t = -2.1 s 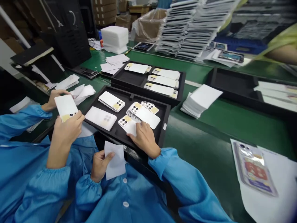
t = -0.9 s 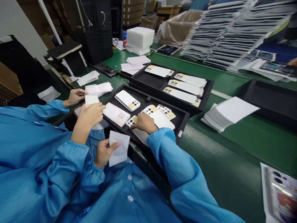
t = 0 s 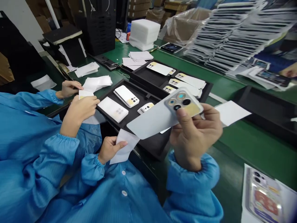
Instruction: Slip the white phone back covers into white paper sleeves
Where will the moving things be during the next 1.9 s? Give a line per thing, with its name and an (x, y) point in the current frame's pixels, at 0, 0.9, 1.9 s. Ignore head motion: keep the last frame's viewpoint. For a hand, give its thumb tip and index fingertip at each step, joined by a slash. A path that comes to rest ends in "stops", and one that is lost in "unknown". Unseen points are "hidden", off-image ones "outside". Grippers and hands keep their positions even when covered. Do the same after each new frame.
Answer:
white phone back cover: (165, 114) (131, 142) (118, 125)
white paper sleeve: (124, 146) (124, 150) (114, 122)
left hand: (126, 143)/(124, 141) (128, 144)/(125, 147) (94, 106)/(97, 101)
right hand: (179, 108)/(197, 106) (140, 132)/(145, 129) (131, 140)/(128, 136)

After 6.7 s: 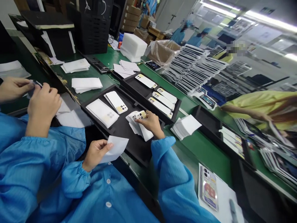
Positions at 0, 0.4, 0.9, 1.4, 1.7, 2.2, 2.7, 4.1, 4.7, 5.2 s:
white phone back cover: (144, 125) (160, 128) (146, 129) (127, 135) (116, 139) (113, 141) (118, 146) (110, 117) hidden hidden
white paper sleeve: (114, 149) (118, 143) (117, 143) (116, 143) (111, 143) (107, 145) (111, 147) (108, 116) (103, 113) (103, 113)
left hand: (113, 144)/(113, 148) (115, 144)/(115, 148) (117, 147)/(119, 145) (116, 146)/(118, 142) (111, 142)/(113, 141) (111, 144)/(109, 132) (112, 153)/(112, 130) (117, 135)/(117, 119) (130, 110)/(131, 111) (125, 127)/(121, 107)
right hand: (136, 119)/(143, 114) (180, 118)/(172, 108) (155, 121)/(160, 112) (129, 128)/(139, 117) (123, 132)/(125, 127) (121, 138)/(121, 137) unknown

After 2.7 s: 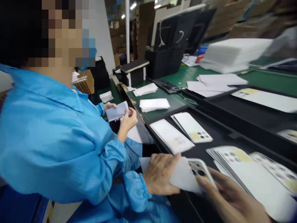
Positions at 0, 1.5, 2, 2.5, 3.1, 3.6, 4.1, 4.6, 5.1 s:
white phone back cover: (188, 174) (177, 137) hidden hidden hidden hidden hidden hidden hidden
white paper sleeve: (174, 172) (174, 135) (169, 131) stops
white phone back cover: (258, 186) (258, 186) (258, 186) (258, 186) (258, 186) (258, 186) (258, 186) (258, 186) (248, 170)
white paper sleeve: hidden hidden hidden hidden hidden hidden outside (189, 185) (178, 175)
left hand: (175, 181)/(180, 152) (187, 162)/(190, 142) (216, 135)/(219, 137) (205, 155)/(200, 128) (173, 173)/(179, 159) (174, 175)/(182, 162) (183, 184)/(189, 167) (186, 181)/(181, 189) (172, 168)/(170, 171)

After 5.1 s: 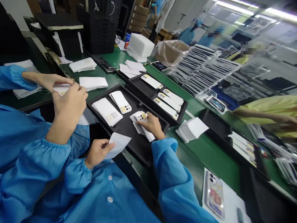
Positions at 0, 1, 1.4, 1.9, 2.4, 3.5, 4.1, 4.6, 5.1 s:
white phone back cover: (146, 125) (150, 127) (131, 132) (115, 141) (119, 136) (115, 144) (120, 112) (111, 112) (107, 112)
white paper sleeve: (117, 145) (118, 140) (118, 139) (108, 146) (112, 139) (114, 145) (119, 111) (109, 111) (106, 112)
left hand: (113, 142)/(112, 144) (116, 142)/(117, 143) (118, 142)/(119, 142) (110, 137)/(111, 135) (115, 147)/(113, 125) (122, 151)/(123, 131) (115, 133)/(114, 122) (108, 126)/(106, 116) (109, 120)/(104, 111)
right hand: (137, 122)/(144, 116) (164, 118)/(164, 110) (133, 125)/(144, 112) (125, 134)/(123, 133) (124, 134)/(124, 132) (121, 145)/(122, 146) (124, 114)/(127, 113) (117, 113)/(120, 120) (114, 109)/(117, 112)

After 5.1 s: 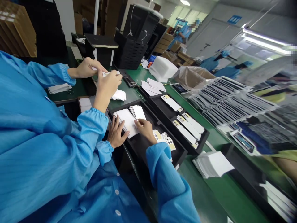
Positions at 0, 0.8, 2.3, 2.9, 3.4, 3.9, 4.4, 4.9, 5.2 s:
stack of sleeved phone covers: (126, 124) (129, 121) (127, 151) (125, 153) (135, 146) (129, 133) (129, 135) (128, 139) (126, 140)
right hand: (135, 121)/(137, 124) (125, 124)/(131, 120) (135, 154)/(125, 140) (119, 162)/(121, 136) (128, 151)/(136, 129) (131, 147)/(140, 125) (138, 145)/(140, 135) (133, 155)/(138, 146) (132, 156)/(140, 146)

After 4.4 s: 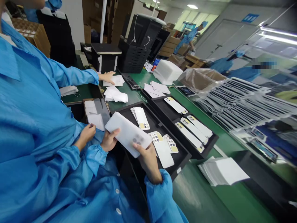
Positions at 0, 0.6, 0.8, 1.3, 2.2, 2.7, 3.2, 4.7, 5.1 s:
stack of sleeved phone covers: (128, 134) (127, 138) (125, 139) (141, 136) (158, 148) (165, 143) (164, 132) (116, 78) (116, 78)
left hand: (120, 128)/(119, 122) (119, 127)/(128, 127) (122, 126)/(124, 125) (128, 131)/(128, 123) (147, 153)/(161, 133) (154, 148)/(166, 129) (152, 134)/(164, 117) (124, 77)/(119, 62) (160, 100)/(162, 88)
right hand: (134, 142)/(138, 133) (130, 152)/(133, 143) (129, 152)/(134, 143) (137, 143)/(145, 139) (157, 146)/(158, 145) (163, 143)/(165, 140) (171, 135)/(170, 135) unknown

